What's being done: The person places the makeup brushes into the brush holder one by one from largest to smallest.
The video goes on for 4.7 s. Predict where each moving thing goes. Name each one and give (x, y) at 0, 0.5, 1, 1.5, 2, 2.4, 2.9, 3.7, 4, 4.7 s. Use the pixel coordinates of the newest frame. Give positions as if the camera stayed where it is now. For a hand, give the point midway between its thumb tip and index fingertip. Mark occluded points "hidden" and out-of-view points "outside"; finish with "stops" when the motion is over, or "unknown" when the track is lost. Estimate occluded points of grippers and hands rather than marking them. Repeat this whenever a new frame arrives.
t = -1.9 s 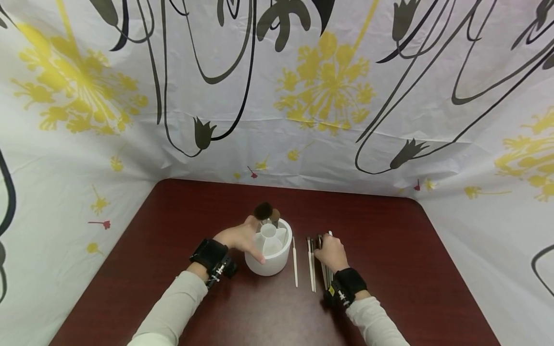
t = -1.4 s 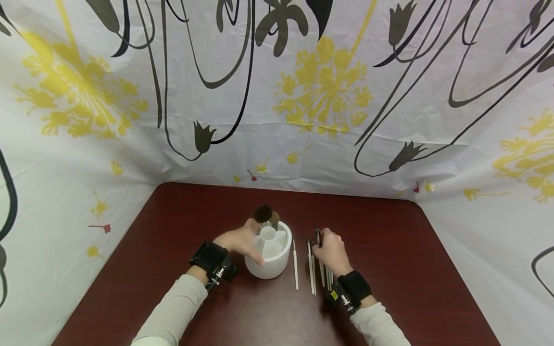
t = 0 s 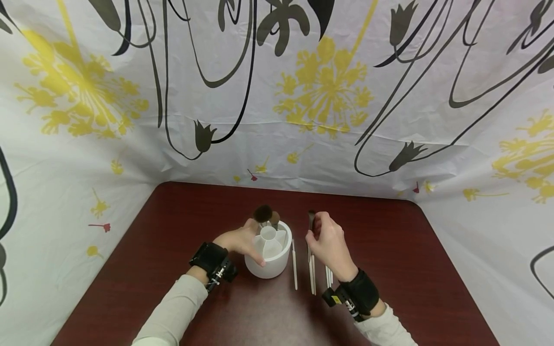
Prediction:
medium dark-bristled makeup brush: (310, 234) (308, 230) (305, 227) (296, 226) (291, 223) (288, 224) (286, 227) (284, 232) stops
right hand: (316, 226) (315, 222) (313, 220) (306, 217) (300, 217) (297, 218) (295, 221) (291, 226) stops

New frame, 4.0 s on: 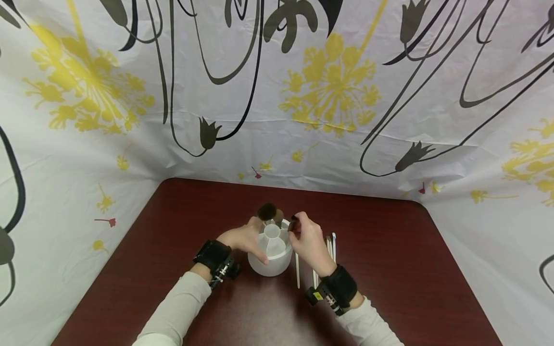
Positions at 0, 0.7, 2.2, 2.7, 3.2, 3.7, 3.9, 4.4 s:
right hand: (294, 227) (293, 229) (325, 232) (323, 246) (316, 254) (315, 258) stops

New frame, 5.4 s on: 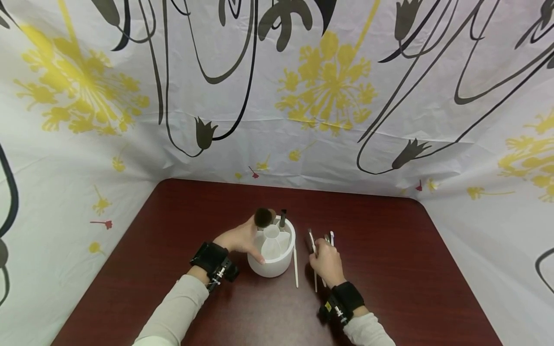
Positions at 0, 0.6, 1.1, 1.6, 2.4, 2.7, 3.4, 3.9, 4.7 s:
slim brown-tipped makeup brush with cream handle: (316, 254) (317, 248) (314, 243) (313, 238) (310, 233) (309, 230) (306, 226) (301, 225) (296, 223)
right hand: (318, 250) (320, 244) (318, 239) (317, 235) (314, 231) (313, 229) (310, 224) (307, 221) (302, 220)

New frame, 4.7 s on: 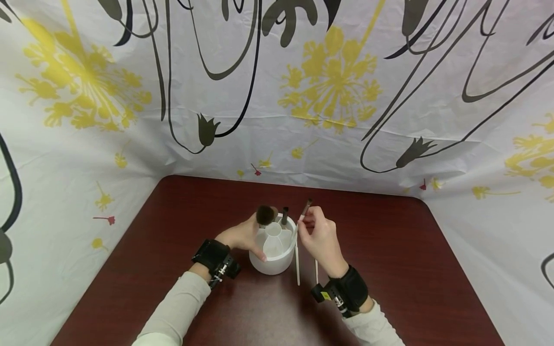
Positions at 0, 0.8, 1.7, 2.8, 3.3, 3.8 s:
slim brown-tipped makeup brush with cream handle: (299, 222) (297, 222) (296, 226) (293, 231) stops
right hand: (305, 219) (304, 221) (301, 224) (298, 230) stops

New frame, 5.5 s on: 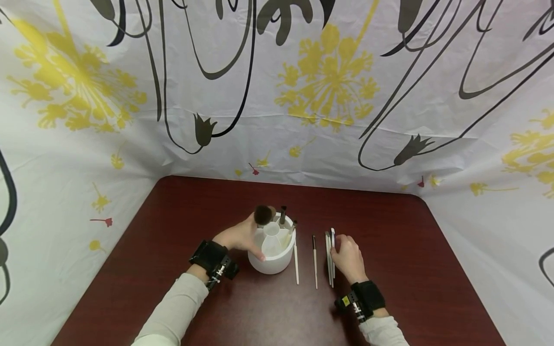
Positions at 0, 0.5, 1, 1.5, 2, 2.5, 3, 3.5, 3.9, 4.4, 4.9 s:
pale blue white-tipped makeup brush: (333, 254) (333, 254) (334, 253) (335, 254) (336, 253) (336, 248) (333, 239) (329, 233) (328, 231) (325, 227) (322, 226)
right hand: (339, 246) (339, 249) (339, 252) (340, 254) (340, 256) (340, 250) (337, 241) (334, 238) (332, 235) (329, 232) (326, 230)

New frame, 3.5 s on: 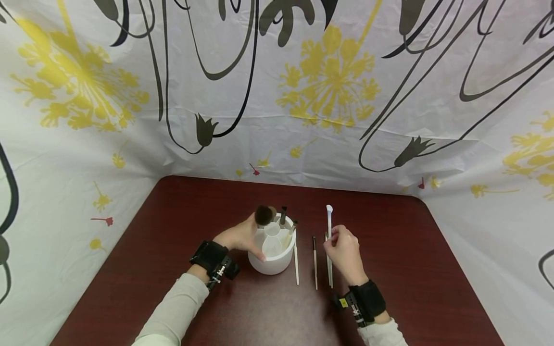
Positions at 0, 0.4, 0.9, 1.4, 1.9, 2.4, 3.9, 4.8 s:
pale blue white-tipped makeup brush: (330, 234) (329, 231) (326, 227) (324, 225) (320, 225) (314, 223) (295, 229) (294, 232)
right hand: (334, 238) (332, 235) (330, 232) (327, 231) (323, 229) (316, 228) (300, 230) (299, 234)

